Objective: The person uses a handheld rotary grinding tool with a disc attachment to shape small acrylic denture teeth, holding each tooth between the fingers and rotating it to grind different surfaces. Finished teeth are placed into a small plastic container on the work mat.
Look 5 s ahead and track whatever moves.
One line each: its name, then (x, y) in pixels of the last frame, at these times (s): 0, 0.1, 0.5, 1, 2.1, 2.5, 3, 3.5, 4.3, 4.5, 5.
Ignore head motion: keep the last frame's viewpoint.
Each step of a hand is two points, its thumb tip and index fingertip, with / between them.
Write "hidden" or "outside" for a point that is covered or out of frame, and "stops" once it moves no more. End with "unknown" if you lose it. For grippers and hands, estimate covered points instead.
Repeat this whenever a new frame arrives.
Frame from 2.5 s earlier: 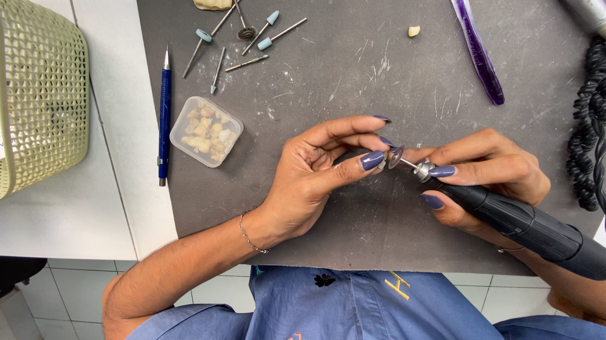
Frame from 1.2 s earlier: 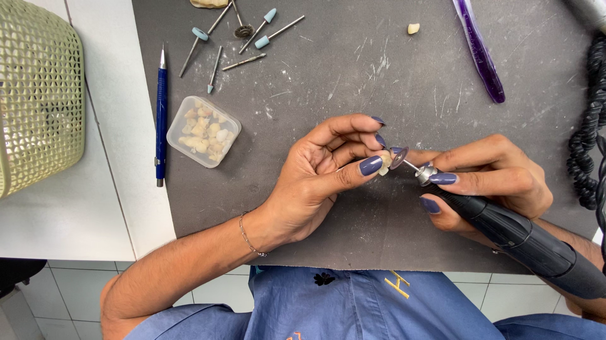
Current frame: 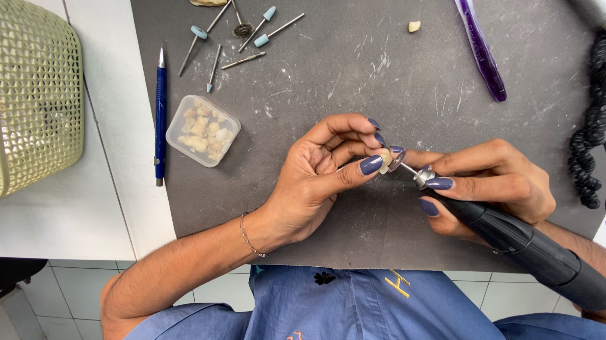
right hand: (420, 199)/(444, 177) (422, 201)/(445, 178) (422, 201)/(448, 175) (425, 200)/(443, 179) (424, 200)/(448, 176) (422, 195)/(449, 173) (421, 199)/(441, 178) (425, 200)/(453, 177) (424, 196)/(453, 176) (422, 201)/(442, 180) (424, 201)/(435, 187)

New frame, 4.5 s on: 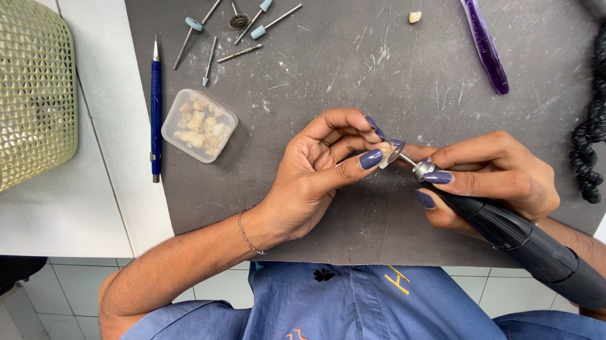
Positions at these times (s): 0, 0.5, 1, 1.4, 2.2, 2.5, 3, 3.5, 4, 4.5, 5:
black rotary grinding tool: (504, 227) (504, 232) (526, 232) (519, 216) (522, 211) (520, 205) (520, 200) (519, 203) (519, 203) (517, 201) (517, 219)
left hand: (367, 164)/(363, 132) (367, 166)/(366, 127) (367, 163)/(365, 124) (368, 171)/(363, 140) (375, 176)/(370, 141) (373, 172)/(367, 138) (372, 170)/(367, 135) (360, 153)/(375, 136) (361, 152)/(377, 146) (368, 158)/(378, 140) (373, 170)/(378, 159)
right hand: (422, 197)/(442, 175) (424, 196)/(435, 182) (445, 211)/(455, 183) (443, 188)/(481, 159) (453, 186)/(497, 156) (449, 178)/(490, 150) (450, 171)/(489, 145) (449, 179)/(486, 148) (450, 179)/(486, 151) (446, 176)/(484, 147) (447, 196)/(484, 167)

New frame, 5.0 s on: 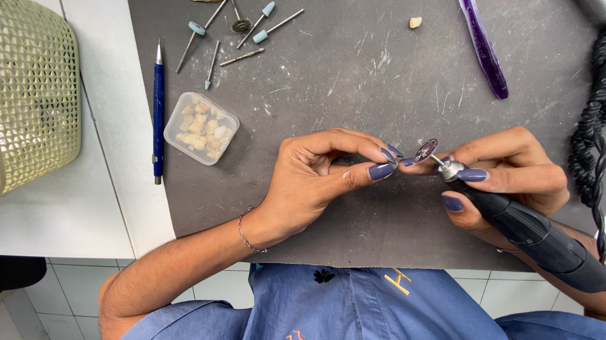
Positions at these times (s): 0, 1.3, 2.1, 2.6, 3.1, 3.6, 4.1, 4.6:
black rotary grinding tool: (516, 222) (505, 207) (519, 193) (513, 192) (511, 194) (518, 218) (522, 191) (524, 176)
ivory denture teeth piece: (394, 164) (378, 148) (377, 148) (371, 139) (369, 142) (377, 147) (389, 165) (397, 166)
left hand: (374, 172)/(378, 162) (364, 147)/(368, 124) (361, 156)/(373, 136) (347, 142)/(367, 120) (353, 154)/(359, 111) (360, 160)/(368, 121) (370, 178)/(381, 119) (380, 177)/(386, 106)
right hand: (447, 199)/(484, 171) (442, 186)/(475, 154) (448, 169)/(481, 135) (442, 169)/(475, 138) (440, 172)/(472, 144) (440, 218)/(469, 184) (465, 197)/(473, 172) (464, 190)/(466, 171)

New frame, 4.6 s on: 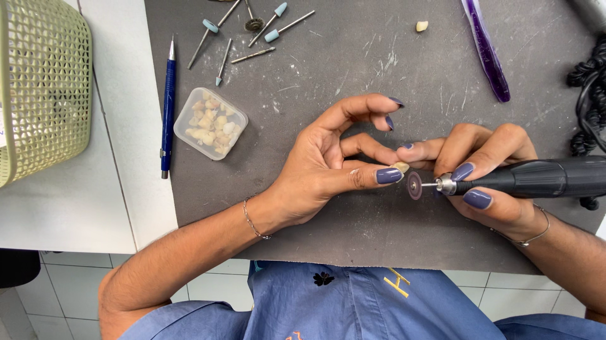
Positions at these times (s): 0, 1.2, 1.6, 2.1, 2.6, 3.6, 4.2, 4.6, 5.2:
left hand: (383, 178)/(390, 109) (387, 185)/(382, 131) (389, 184)/(385, 130) (389, 183)/(381, 134) (386, 182)/(379, 138) stops
right hand: (465, 192)/(467, 174) (474, 184)/(470, 174) (477, 184)/(472, 173) (471, 185)/(467, 171) (473, 183)/(468, 175) (468, 185)/(464, 178) (471, 183)/(465, 177) (469, 181)/(466, 176) (474, 182)/(467, 176)

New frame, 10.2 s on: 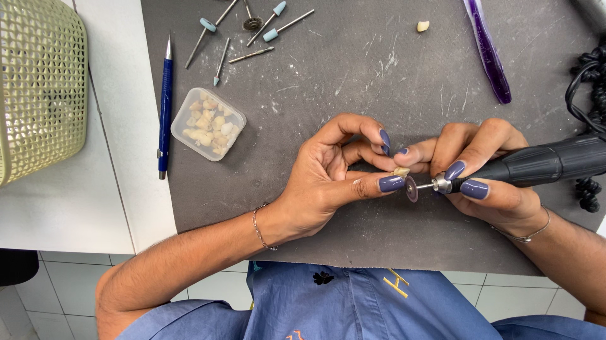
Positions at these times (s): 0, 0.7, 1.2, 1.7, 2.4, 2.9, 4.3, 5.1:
black rotary grinding tool: (521, 167) (525, 167) (524, 165) (530, 169) (525, 174) (523, 175) (530, 149) (521, 193)
ivory denture teeth piece: (401, 173) (403, 172) (396, 168) (383, 150) (382, 149) (377, 134) (366, 131) (383, 148)
left hand: (384, 187)/(376, 147) (384, 184)/(374, 145) (382, 182)/(378, 139) (371, 152)/(374, 121) (371, 155)/(380, 142) (364, 142)/(371, 122) (349, 128)/(364, 113) (362, 149)/(373, 117)
right hand: (470, 182)/(465, 177) (477, 183)/(472, 175) (473, 177)/(469, 169) (484, 161)/(490, 131) (472, 171)/(482, 139) (471, 170)/(482, 139) (480, 132)/(487, 117) (457, 185)/(485, 151)

